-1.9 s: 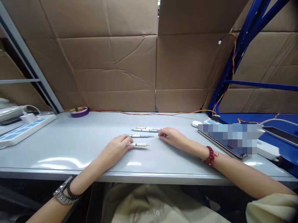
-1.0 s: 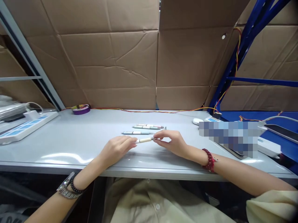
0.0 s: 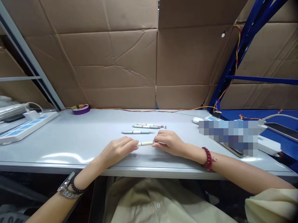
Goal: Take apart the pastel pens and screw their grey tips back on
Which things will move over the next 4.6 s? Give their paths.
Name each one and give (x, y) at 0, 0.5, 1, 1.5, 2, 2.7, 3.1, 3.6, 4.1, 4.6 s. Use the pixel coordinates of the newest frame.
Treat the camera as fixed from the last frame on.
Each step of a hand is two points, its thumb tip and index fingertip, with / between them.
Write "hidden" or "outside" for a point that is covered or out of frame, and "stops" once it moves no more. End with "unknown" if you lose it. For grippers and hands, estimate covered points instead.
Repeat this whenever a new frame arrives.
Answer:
cream pastel pen: (140, 144) (140, 144) (141, 145) (140, 146) (140, 148) (156, 110) (148, 129) stops
blue pastel pen: (137, 132) (137, 132) (137, 132) (137, 132) (137, 132) (139, 131) (139, 133) (139, 134) (140, 136) (140, 140)
grey pen tip: (165, 127) (165, 127) (165, 127) (165, 127) (165, 127) (165, 127) (166, 127) (166, 127) (158, 138) (154, 137)
left hand: (135, 148)/(138, 146) (135, 149)/(138, 146) (136, 152)/(139, 147) (134, 181)/(137, 158) (137, 178)/(135, 161) (135, 144)/(137, 134) (136, 144)/(136, 133) (134, 144)/(136, 131) (134, 144)/(136, 130) (136, 144)/(140, 139)
right hand: (153, 144)/(155, 147) (151, 145)/(153, 146) (151, 144)/(150, 142) (151, 138)/(149, 139) (151, 141)/(149, 140) (167, 115)/(170, 115) (158, 128)/(158, 127) (168, 128)/(167, 130) (160, 139)/(159, 140) (155, 139)/(153, 139)

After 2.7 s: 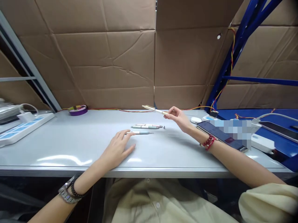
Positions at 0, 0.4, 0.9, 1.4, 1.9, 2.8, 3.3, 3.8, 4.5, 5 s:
cream pastel pen: (155, 110) (147, 129) stops
blue pastel pen: (138, 132) (138, 133) (138, 135) (139, 137) (139, 140) (140, 135) (141, 135) (141, 137) stops
grey pen tip: (164, 127) (164, 127) (165, 127) (157, 138) (153, 137) (159, 127) (161, 126) (157, 130) (157, 135) hidden
left hand: (134, 145)/(136, 135) (135, 145)/(135, 133) (133, 145)/(135, 132) (133, 144)/(135, 131) (136, 145)/(139, 140) stops
right hand: (166, 115)/(168, 115) (157, 128)/(156, 127) (167, 129)/(165, 130) (159, 140)/(158, 141) (154, 139)/(152, 140) (162, 130)/(160, 129) (163, 129)/(162, 127) (160, 133)/(157, 131) (156, 136)/(156, 137) (156, 136)/(154, 133)

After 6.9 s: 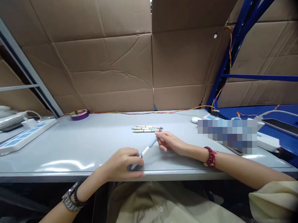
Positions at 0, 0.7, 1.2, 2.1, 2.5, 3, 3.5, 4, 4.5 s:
blue pastel pen: (145, 151) (140, 156) (141, 156) (152, 125) (145, 133) (151, 133) (149, 135) (150, 137) (145, 149)
left hand: (144, 174)/(141, 167) (134, 183)/(128, 178) (134, 172)/(125, 178) (136, 149)/(139, 139) (137, 148)/(139, 138) (151, 126)/(150, 121) (147, 127)/(147, 122) (152, 138)/(151, 136) (152, 150)/(150, 148)
right hand: (155, 132)/(162, 143) (153, 145)/(157, 151) (153, 148)/(158, 153) (166, 119)/(168, 129) (157, 135)/(156, 131) (149, 133)/(150, 124) (155, 135)/(151, 131) (158, 137)/(156, 137) (156, 143)/(160, 146)

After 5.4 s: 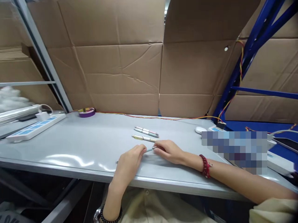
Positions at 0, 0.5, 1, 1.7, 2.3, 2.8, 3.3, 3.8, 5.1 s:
cream pastel pen: (145, 139) (145, 139) (145, 139) (145, 139) (145, 139) (145, 139) (145, 139) (145, 139) (149, 128)
blue pastel pen: (137, 154) (138, 154) (137, 154) (136, 153) (136, 153) (139, 149) stops
grey pen tip: (154, 147) (153, 146) (154, 146) (155, 145) (167, 152) (159, 148) (163, 147) hidden (175, 156)
left hand: (143, 150)/(145, 154) (141, 150)/(146, 152) (138, 154)/(152, 144) (137, 154)/(151, 146) (141, 151)/(148, 150) (140, 149)/(146, 149) (141, 150)/(145, 152) (141, 150)/(145, 151) (146, 157)/(150, 148)
right hand: (153, 149)/(156, 152) (154, 147)/(153, 149) (155, 146)/(153, 147) (157, 144)/(156, 146) (171, 157)/(166, 154) (158, 140)/(158, 141) (163, 147)/(162, 148) (174, 162)/(173, 157) (170, 126)/(171, 137)

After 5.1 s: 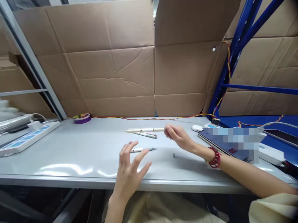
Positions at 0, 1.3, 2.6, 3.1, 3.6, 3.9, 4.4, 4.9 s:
cream pastel pen: (146, 130) (142, 157) (140, 160) (139, 160) (139, 158) (139, 159) (137, 151) (133, 153)
grey pen tip: hidden hidden (157, 149) (157, 148) (167, 145) (171, 147) stops
left hand: (145, 159)/(148, 150) (152, 150)/(155, 154) (153, 153)/(153, 156) (150, 152)/(155, 149) (148, 153)/(155, 151) (147, 155)/(153, 156) (150, 150)/(152, 151) (156, 151)/(154, 145)
right hand: (167, 126)/(168, 137) (156, 148)/(163, 152) (155, 150)/(161, 154) (156, 152)/(157, 149) (166, 143)/(175, 148) (163, 144)/(177, 150) (156, 136)/(158, 136) (161, 122)/(167, 132)

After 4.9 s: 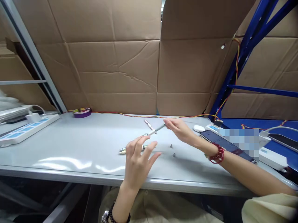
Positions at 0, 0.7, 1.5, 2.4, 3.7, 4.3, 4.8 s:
green pastel pen: (152, 133) (143, 156) (141, 158) (139, 156) (136, 156) stops
pink pastel pen: (149, 126) (149, 126) (149, 126) (149, 126) (146, 127) (145, 161) (145, 157)
grey pen tip: hidden (162, 146) (159, 146) (165, 139) (170, 144) (170, 144) hidden
left hand: (156, 150)/(155, 143) (154, 151)/(156, 148) (150, 150)/(156, 146) (144, 152)/(156, 146) (148, 151)/(142, 136) (155, 158)/(159, 153) (155, 155)/(155, 155)
right hand: (164, 121)/(169, 131) (160, 154)/(163, 149) (159, 145)/(159, 148) (165, 138)/(168, 144) (159, 123)/(163, 130) (160, 146)/(163, 157) (159, 156)/(160, 155)

